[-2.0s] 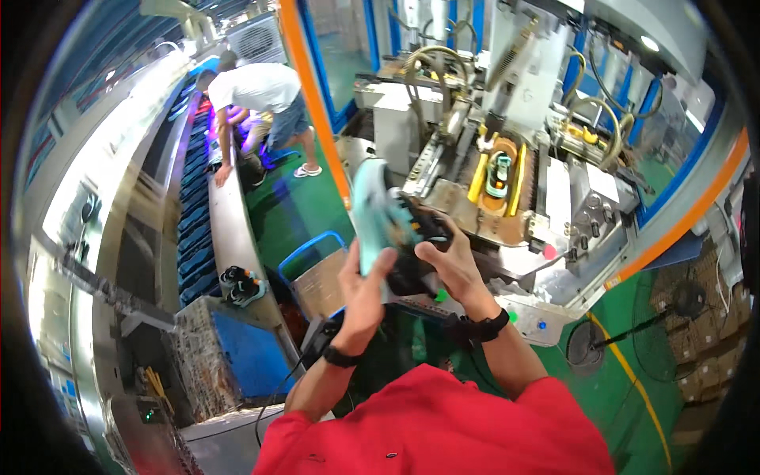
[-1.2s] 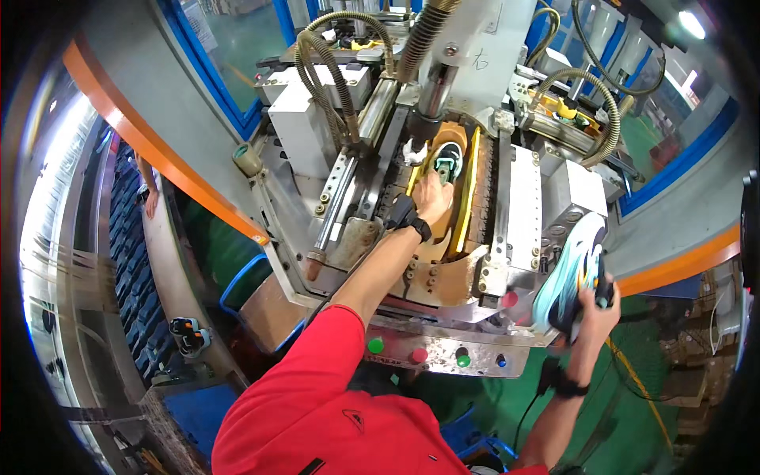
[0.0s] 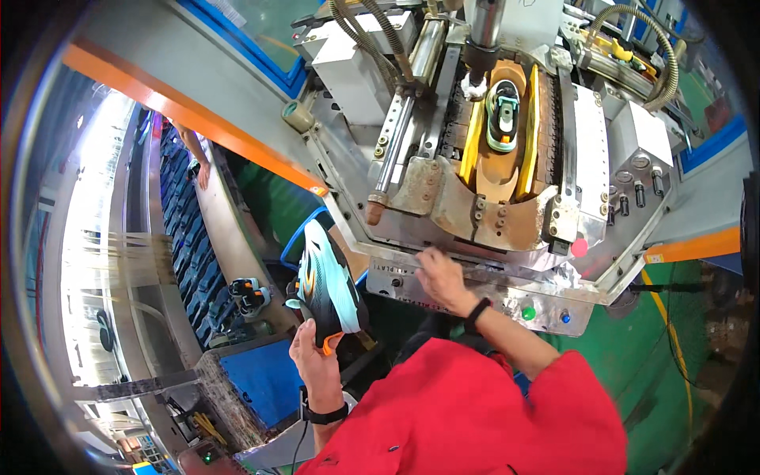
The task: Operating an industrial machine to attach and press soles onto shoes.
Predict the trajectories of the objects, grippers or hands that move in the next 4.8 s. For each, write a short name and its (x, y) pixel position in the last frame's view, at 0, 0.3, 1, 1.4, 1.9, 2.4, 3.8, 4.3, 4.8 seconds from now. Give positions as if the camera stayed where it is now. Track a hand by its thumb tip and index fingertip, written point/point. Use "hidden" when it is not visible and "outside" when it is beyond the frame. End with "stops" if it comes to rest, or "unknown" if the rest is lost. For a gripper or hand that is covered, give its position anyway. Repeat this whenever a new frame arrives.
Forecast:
black and mint sneaker: (328, 285) (340, 295) (369, 373) (345, 443) outside outside hidden hidden hidden
black and mint sneaker: hidden hidden hidden (142, 420) (142, 420) (135, 421) (256, 414) (588, 241) (639, 205)
left hand: (308, 324)/(315, 323) (316, 335)/(325, 332) (368, 377)/(374, 374) (354, 439)/(359, 437) (364, 474)/outside (359, 474)/outside (250, 404)/(272, 383) (509, 179)/(499, 174) (499, 127)/(491, 128)
right hand: (423, 269)/(421, 258) (422, 273)/(421, 264) (434, 263)/(431, 255) (317, 269)/(313, 261) (129, 411)/(120, 400) (138, 420)/(128, 411) (272, 415)/(235, 395) (592, 261)/(604, 229) (652, 219)/(666, 204)

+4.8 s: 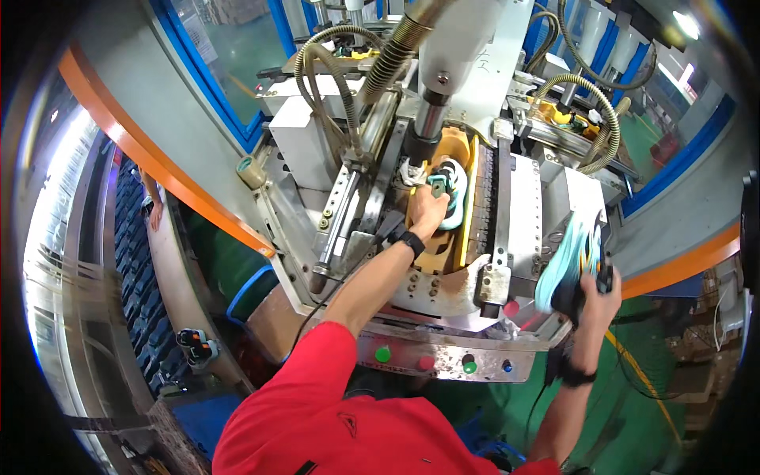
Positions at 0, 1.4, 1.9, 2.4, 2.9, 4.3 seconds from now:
black and mint sneaker: (448, 192) (280, 357) (290, 363) (291, 420) outside outside
black and mint sneaker: (572, 264) (447, 194) (447, 194) (447, 194) hidden hidden
left hand: (443, 196)/(435, 197) (260, 388)/(267, 386) (276, 386)/(282, 380) (295, 431)/(298, 425) outside outside
right hand: (586, 274)/(601, 258) (364, 334)/(364, 322) (468, 21)/(488, 0) (472, 47)/(477, 35) (271, 143)/(263, 120) unknown

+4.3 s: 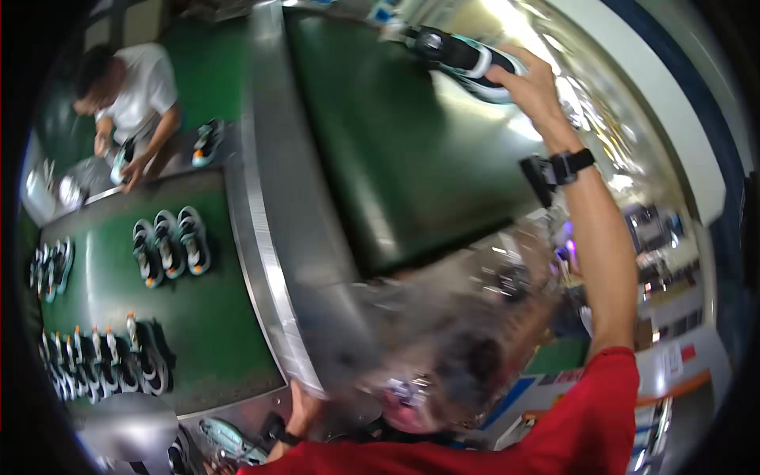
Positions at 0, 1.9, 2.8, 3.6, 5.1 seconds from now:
black and mint sneaker: (465, 62) outside outside outside hidden
black and mint sneaker: hidden outside (546, 464) outside (234, 369)
left hand: (323, 373)/(325, 370) outside (529, 452)/(525, 452) (523, 465)/(517, 465) (223, 370)/(221, 374)
right hand: (488, 72)/(498, 49) outside outside outside (571, 434)/(571, 431)

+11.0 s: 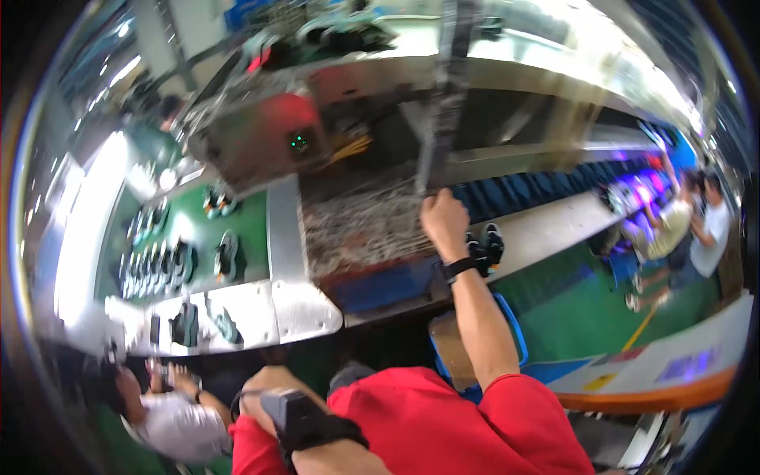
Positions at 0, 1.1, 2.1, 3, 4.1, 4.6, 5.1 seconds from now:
black and mint sneaker: hidden hidden (206, 61) (206, 61) (200, 76) (264, 134) (362, 221)
right hand: (427, 196)/(437, 201) (424, 192)/(434, 195) (430, 194)/(438, 197) (440, 198)/(445, 191) (254, 50)/(239, 51) unknown

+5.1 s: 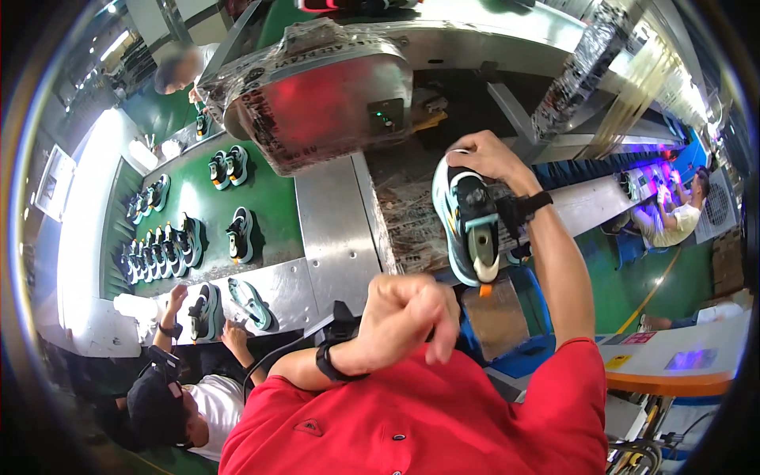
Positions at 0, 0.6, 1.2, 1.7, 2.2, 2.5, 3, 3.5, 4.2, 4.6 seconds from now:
black and mint sneaker: (468, 221) (466, 211) (475, 190) outside outside outside outside outside stops
black and mint sneaker: hidden outside outside outside outside outside outside (507, 412) (471, 434) (428, 401)
left hand: (424, 298)/(463, 315) (216, 437)/outside (300, 342)/outside (546, 465)/(549, 454) outside outside outside/(528, 470) (491, 406)/(490, 399) (451, 430)/(454, 423) (410, 399)/(411, 391)
right hand: (451, 157)/(454, 157) (454, 222)/(486, 196) (465, 206)/(493, 195) outside outside outside outside outside (464, 425)/(469, 423) (471, 426)/(477, 423)

